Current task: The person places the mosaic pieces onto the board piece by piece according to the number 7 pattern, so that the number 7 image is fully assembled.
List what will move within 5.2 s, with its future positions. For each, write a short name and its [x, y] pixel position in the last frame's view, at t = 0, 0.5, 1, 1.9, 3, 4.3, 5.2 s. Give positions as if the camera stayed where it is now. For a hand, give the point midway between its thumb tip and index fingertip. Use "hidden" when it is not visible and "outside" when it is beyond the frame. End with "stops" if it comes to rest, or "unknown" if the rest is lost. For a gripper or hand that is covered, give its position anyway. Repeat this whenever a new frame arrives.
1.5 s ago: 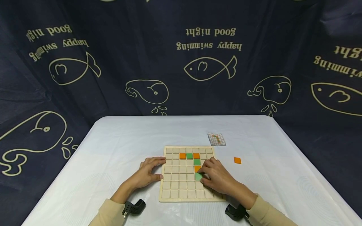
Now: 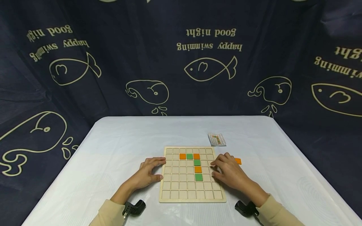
orange square mosaic tile: [238, 161] hidden hidden [237, 161] [238, 161] [228, 165] [214, 174]
right hand: [213, 170] [221, 165] [229, 162] [238, 162] [241, 164] [232, 167] [217, 176]

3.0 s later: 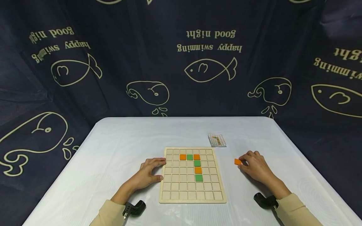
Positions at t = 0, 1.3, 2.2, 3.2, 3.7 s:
orange square mosaic tile: [238, 162] [228, 166] [214, 175] [204, 182] hidden
right hand: [241, 164] [232, 167] [217, 177] [206, 184] unknown

